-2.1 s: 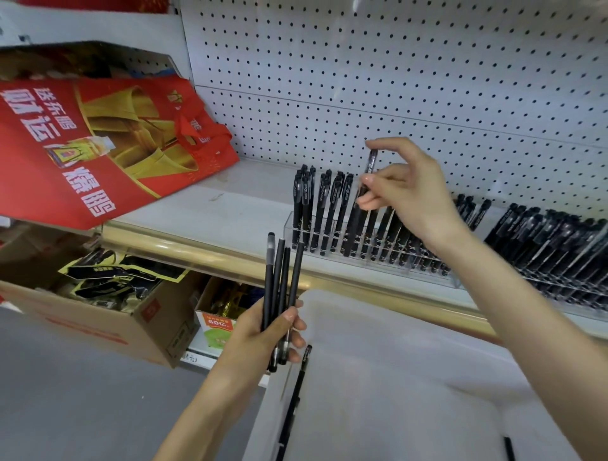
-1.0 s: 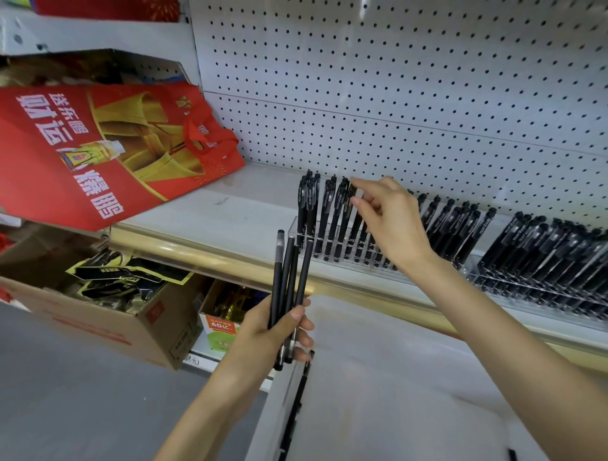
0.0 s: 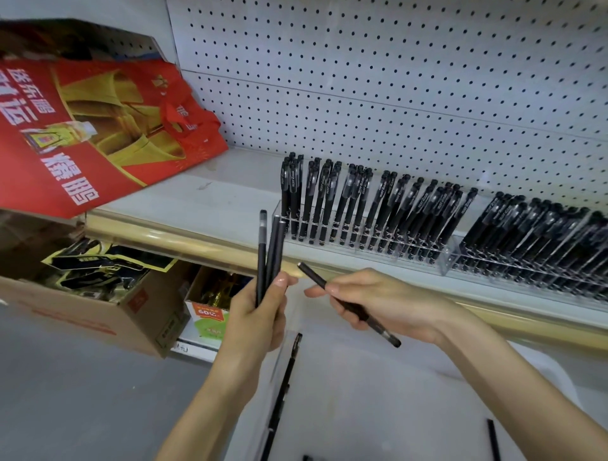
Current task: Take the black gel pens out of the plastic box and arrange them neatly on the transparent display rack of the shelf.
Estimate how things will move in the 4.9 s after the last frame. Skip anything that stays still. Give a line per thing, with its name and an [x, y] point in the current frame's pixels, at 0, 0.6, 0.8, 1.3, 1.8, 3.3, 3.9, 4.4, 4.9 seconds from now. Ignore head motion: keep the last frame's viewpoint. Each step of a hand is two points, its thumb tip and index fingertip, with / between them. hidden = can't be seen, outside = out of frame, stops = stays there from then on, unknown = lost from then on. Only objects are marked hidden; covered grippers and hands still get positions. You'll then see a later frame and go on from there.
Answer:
bunch of black gel pens: [269, 264] [260, 266] [265, 268] [276, 270] [276, 274] [277, 250] [288, 254] [294, 262] [297, 265]
black gel pen: [349, 304] [336, 291] [342, 278] [348, 259] [360, 196] hidden hidden hidden hidden
black gel pen: hidden hidden hidden hidden hidden [324, 232] [381, 252] [392, 188] [399, 190]
black gel pen: hidden hidden hidden hidden hidden [282, 252] [294, 255] [297, 266] [301, 265]
left hand: [281, 275]/[297, 283] [284, 289]/[290, 291] [290, 296]/[295, 295] [301, 297]/[306, 297] [276, 285]/[295, 290] [294, 264]/[315, 255] [295, 262]/[318, 258] [298, 273]/[318, 269] [299, 270]/[322, 271]
right hand: [324, 282]/[304, 294] [340, 297]/[348, 305] [358, 272]/[354, 266] [369, 234]/[379, 218] [370, 173]/[388, 157] [317, 215]/[312, 233] [375, 258]/[366, 244] [401, 191]/[390, 180] [404, 167]/[433, 141]

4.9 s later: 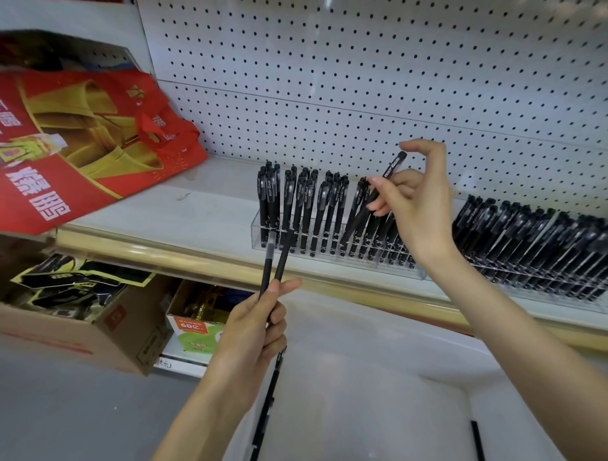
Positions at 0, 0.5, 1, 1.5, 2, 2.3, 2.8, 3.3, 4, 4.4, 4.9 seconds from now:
bunch of black gel pens: [274, 276] [263, 278] [265, 279] [301, 278] [316, 282] [317, 269] [305, 257] [297, 261] [301, 256] [303, 255] [309, 254]
black gel pen: [372, 198] [343, 201] [331, 214] hidden hidden hidden hidden hidden hidden hidden hidden
black gel pen: [278, 276] [267, 278] [269, 279] [304, 280] [382, 256] [390, 276] [383, 263] [358, 258] [362, 211] [347, 219] [339, 223]
left hand: [275, 281]/[299, 280] [256, 283]/[285, 284] [265, 293]/[284, 285] [303, 294]/[322, 282] [319, 297]/[339, 293] [307, 268]/[334, 272] [305, 254]/[320, 256] [307, 266]/[311, 283] [302, 260]/[322, 259] [306, 264]/[320, 249] [310, 264]/[327, 252]
right hand: [376, 174]/[403, 149] [345, 181]/[361, 159] [338, 197]/[339, 175] [328, 238]/[322, 247] [385, 233]/[366, 241] [380, 272]/[365, 273] [385, 268]/[378, 262] [361, 261]/[359, 256] [367, 188]/[389, 178] [348, 197]/[357, 181] [350, 196]/[346, 177]

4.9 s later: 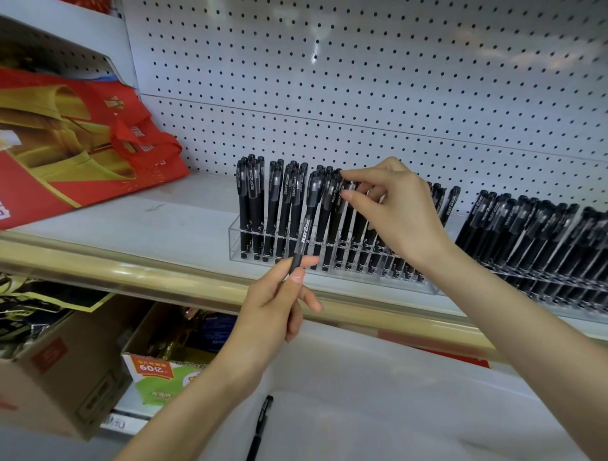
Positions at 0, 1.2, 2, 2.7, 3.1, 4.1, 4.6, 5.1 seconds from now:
bunch of black gel pens: [298, 255] [375, 208] [370, 198] [351, 219] hidden hidden hidden hidden
left hand: [300, 266]/[321, 253] [351, 257]/[343, 248] [342, 281]/[326, 244] [342, 288]/[329, 243] [327, 370]/[309, 302] outside/[263, 460] outside outside
right hand: [346, 186]/[340, 167] [401, 161]/[394, 164] [382, 154]/[404, 145] [366, 183]/[359, 180] [379, 308]/[372, 280] outside outside outside

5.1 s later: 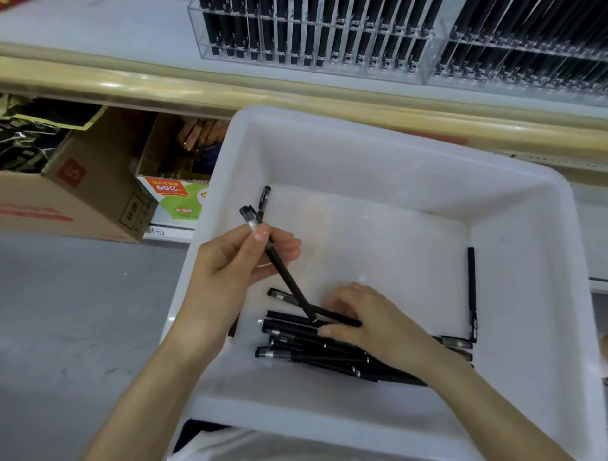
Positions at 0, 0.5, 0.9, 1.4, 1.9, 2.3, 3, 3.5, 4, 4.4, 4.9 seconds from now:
bunch of black gel pens: [278, 263] [273, 275] [276, 277] [295, 276] [282, 279] [278, 283] [302, 304] [289, 290] [269, 288] [266, 285] [266, 283]
black gel pen: [318, 310] [321, 321] [351, 249] [301, 265] [288, 273] [282, 276] [308, 301] [288, 290] [270, 289] stops
black gel pen: hidden hidden hidden hidden hidden [339, 319] [329, 290] [298, 276] [278, 276] [275, 272] [276, 267]
left hand: [261, 230]/[288, 240] [262, 238]/[286, 254] [260, 234]/[289, 243] [280, 232]/[303, 225] [280, 241]/[295, 231] [273, 240]/[289, 238] [316, 264]/[332, 268] [304, 260]/[314, 255] [280, 260]/[293, 248] [280, 251]/[293, 245] [281, 246]/[294, 240]
right hand: [316, 330]/[324, 315] [320, 327]/[328, 323] [362, 268]/[351, 264] [304, 288]/[304, 292] [325, 333]/[333, 330] [333, 325]/[340, 323] [338, 268]/[338, 245] [346, 245]/[339, 222] [327, 354]/[333, 337] [328, 355]/[336, 338] [330, 351]/[331, 344]

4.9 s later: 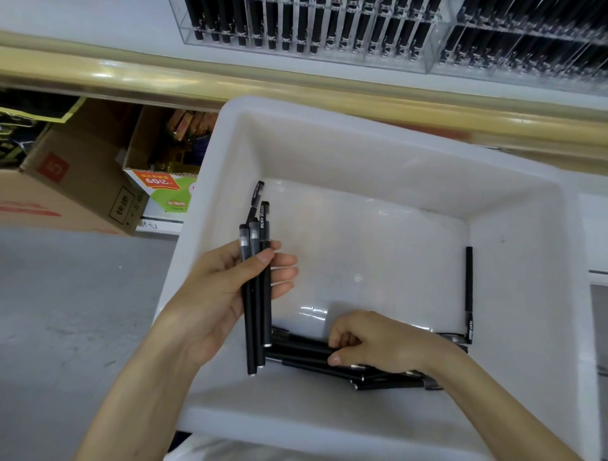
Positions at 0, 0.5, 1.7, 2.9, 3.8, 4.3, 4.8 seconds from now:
bunch of black gel pens: [256, 292] [258, 289] [331, 14] [249, 10] [274, 83] [278, 78] [290, 60]
black gel pen: hidden [341, 307] outside outside outside outside hidden
black gel pen: hidden [333, 310] outside outside [288, 73] [293, 71] [306, 39]
left hand: [271, 252]/[285, 245] [270, 250]/[285, 243] outside outside [289, 44]/[302, 25] [294, 42]/[308, 25] [298, 5]/outside
right hand: [324, 356]/[325, 348] [341, 321]/[346, 327] [389, 14]/[374, 73] outside outside outside [319, 89]/[315, 116]

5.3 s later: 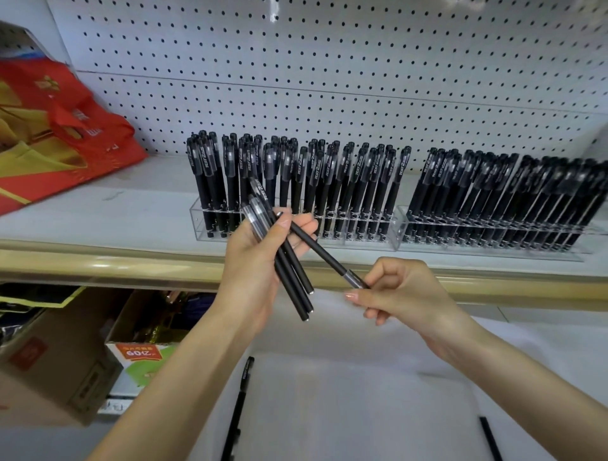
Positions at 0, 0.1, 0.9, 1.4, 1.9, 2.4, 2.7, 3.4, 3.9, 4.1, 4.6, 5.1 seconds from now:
bunch of black gel pens: [281, 255] [282, 258] [287, 285] [286, 288] [288, 288] [290, 270] [302, 268] [295, 289] [296, 286] [297, 291] stops
black gel pen: hidden hidden [294, 268] [294, 273] [296, 270] [295, 255] [310, 252] [378, 176] [374, 167] [366, 175] [368, 165] [353, 185]
black gel pen: [326, 257] [330, 258] [377, 161] [344, 187] [335, 193] hidden hidden hidden hidden hidden hidden hidden
left hand: [285, 216]/[293, 208] [287, 220]/[295, 212] [298, 245]/[310, 242] [296, 248]/[313, 246] [299, 248]/[315, 246] [292, 232]/[313, 226] [307, 225]/[331, 221] [308, 227]/[329, 229] [307, 239]/[322, 228] [313, 245]/[324, 250] [300, 246]/[311, 233] [302, 246]/[312, 235]
right hand: [342, 299]/[362, 292] [348, 301]/[371, 292] [406, 130]/[436, 118] [355, 150]/[370, 145] [339, 162]/[345, 150] [323, 235]/[336, 252] [303, 280]/[308, 284] [371, 168]/[364, 151] [367, 159]/[364, 141] [357, 168]/[381, 93] [375, 132]/[380, 103] [355, 156]/[372, 139]

